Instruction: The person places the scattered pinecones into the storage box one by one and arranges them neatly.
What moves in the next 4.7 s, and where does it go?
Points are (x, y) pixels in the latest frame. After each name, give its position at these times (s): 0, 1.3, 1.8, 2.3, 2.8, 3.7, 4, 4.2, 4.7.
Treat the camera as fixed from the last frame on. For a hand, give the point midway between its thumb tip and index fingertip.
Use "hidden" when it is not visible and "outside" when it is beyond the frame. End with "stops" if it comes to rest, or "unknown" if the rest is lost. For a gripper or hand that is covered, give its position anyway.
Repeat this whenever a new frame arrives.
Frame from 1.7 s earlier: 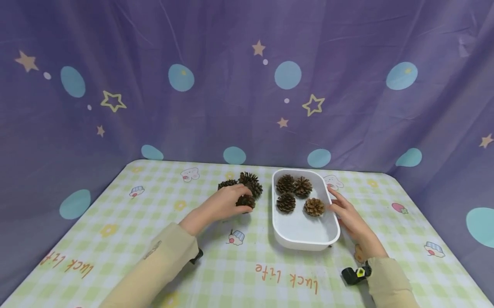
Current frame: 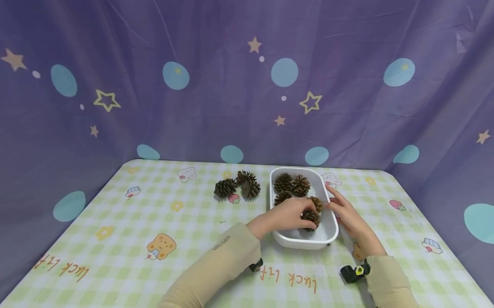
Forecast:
left hand: (310, 219) (314, 214) (309, 214) (282, 200) (247, 182) (231, 185) (230, 186) (230, 186) (227, 182)

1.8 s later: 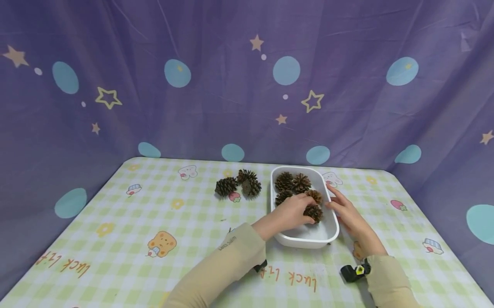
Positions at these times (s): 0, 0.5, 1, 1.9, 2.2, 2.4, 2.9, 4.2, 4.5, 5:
dark brown pinecone: (226, 187) (226, 187) (226, 187) (230, 184) (230, 184) (229, 183) (228, 182) (244, 185) (254, 187) (274, 191)
left hand: (310, 213) (282, 199) (248, 181) (232, 184) (231, 184) (231, 184) (228, 180) (245, 183) (256, 184) (276, 189)

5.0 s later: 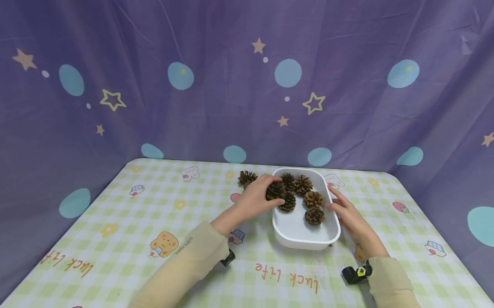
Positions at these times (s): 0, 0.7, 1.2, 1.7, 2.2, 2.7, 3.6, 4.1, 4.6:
dark brown pinecone: (276, 192) (294, 203) (293, 213) (292, 212) (291, 212) (292, 213) (288, 212) stops
left hand: (277, 190) (296, 204) (295, 214) (292, 213) (292, 212) (293, 212) (265, 184) (257, 185) (255, 188)

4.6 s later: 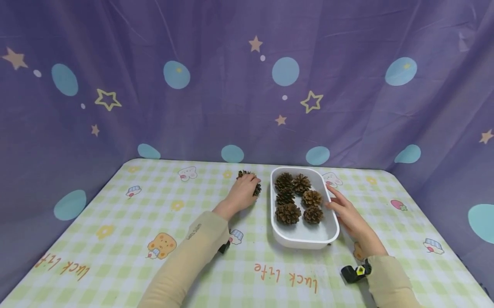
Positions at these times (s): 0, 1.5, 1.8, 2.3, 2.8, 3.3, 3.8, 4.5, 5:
dark brown pinecone: (255, 187) (278, 191) (290, 199) (310, 215) (316, 227) (318, 230) (319, 230) (312, 230) (312, 230)
left hand: (253, 188) (277, 188) (292, 196) (312, 214) (316, 226) (316, 230) (316, 230) (298, 207) (265, 180)

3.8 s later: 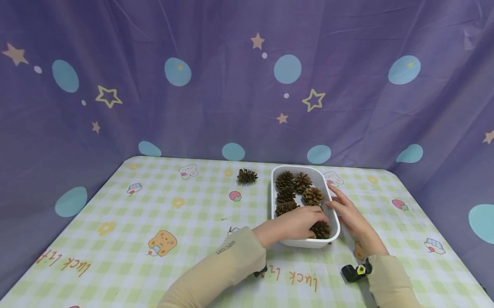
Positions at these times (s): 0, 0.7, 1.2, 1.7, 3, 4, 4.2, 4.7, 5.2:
spiky brown pinecone: (247, 177) (247, 177) (247, 177) (251, 174) (248, 178) (251, 185) (258, 190) (277, 198) hidden
left hand: (317, 229) (299, 206) (266, 178) (251, 172) (247, 175) (253, 182) (260, 185) (280, 197) unknown

